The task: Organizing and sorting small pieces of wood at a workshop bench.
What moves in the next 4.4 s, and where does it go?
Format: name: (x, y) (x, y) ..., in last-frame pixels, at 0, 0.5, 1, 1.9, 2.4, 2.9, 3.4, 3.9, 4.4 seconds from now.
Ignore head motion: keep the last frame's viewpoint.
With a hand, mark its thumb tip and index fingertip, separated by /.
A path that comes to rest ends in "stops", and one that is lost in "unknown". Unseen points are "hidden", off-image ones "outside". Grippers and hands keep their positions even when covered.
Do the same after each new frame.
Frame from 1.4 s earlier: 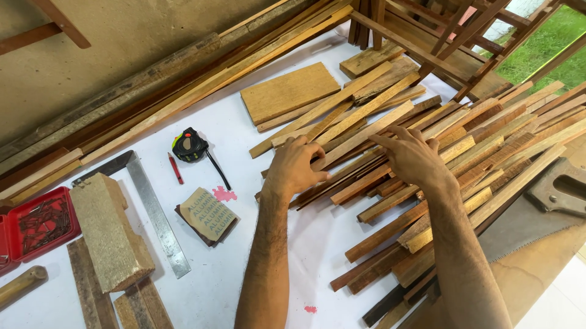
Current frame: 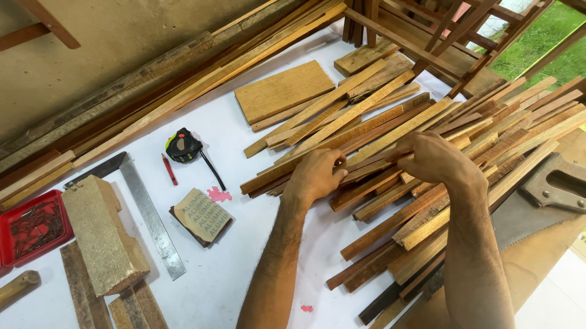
long reddish wood strip: hidden hidden hidden (397, 168) (397, 168) (422, 155) (428, 137) (390, 138) (392, 135)
short brown wood slat: hidden (369, 180) (369, 180) (396, 129) (398, 126) hidden hidden hidden hidden
left hand: (347, 172)/(343, 160) (354, 191)/(344, 168) (356, 194)/(349, 165) (348, 165)/(345, 152) (332, 151)/(329, 146) (378, 187)/(373, 161) (352, 160)/(351, 154) (372, 169)/(370, 151) (400, 179)/(398, 157)
right hand: (399, 162)/(389, 155) (425, 156)/(401, 144) (396, 140)/(383, 123) (407, 147)/(404, 143) (421, 122)/(418, 111) (422, 164)/(410, 143) (443, 167)/(425, 148) (443, 182)/(436, 167) (453, 170)/(447, 154)

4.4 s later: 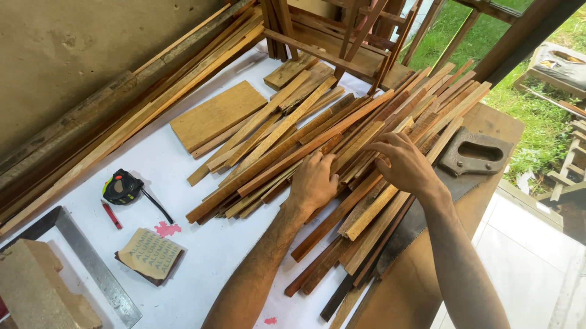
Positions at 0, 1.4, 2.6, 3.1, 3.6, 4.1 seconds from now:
long pale wood strip: (287, 123) (287, 123) (287, 123) (287, 123) (287, 123) (295, 133)
long dark brown wood strip: (272, 157) (272, 157) (276, 144) (291, 140) (287, 151) hidden
left hand: (337, 176)/(332, 156) (316, 170)/(311, 157) (247, 169)/(242, 150) (259, 195)/(255, 170) (231, 178)/(221, 152) (220, 177)/(221, 167)
right hand: (376, 159)/(368, 146) (352, 147)/(348, 146) (286, 142)/(280, 130) (299, 162)/(293, 153) (296, 157)/(294, 149) (278, 152)/(270, 142)

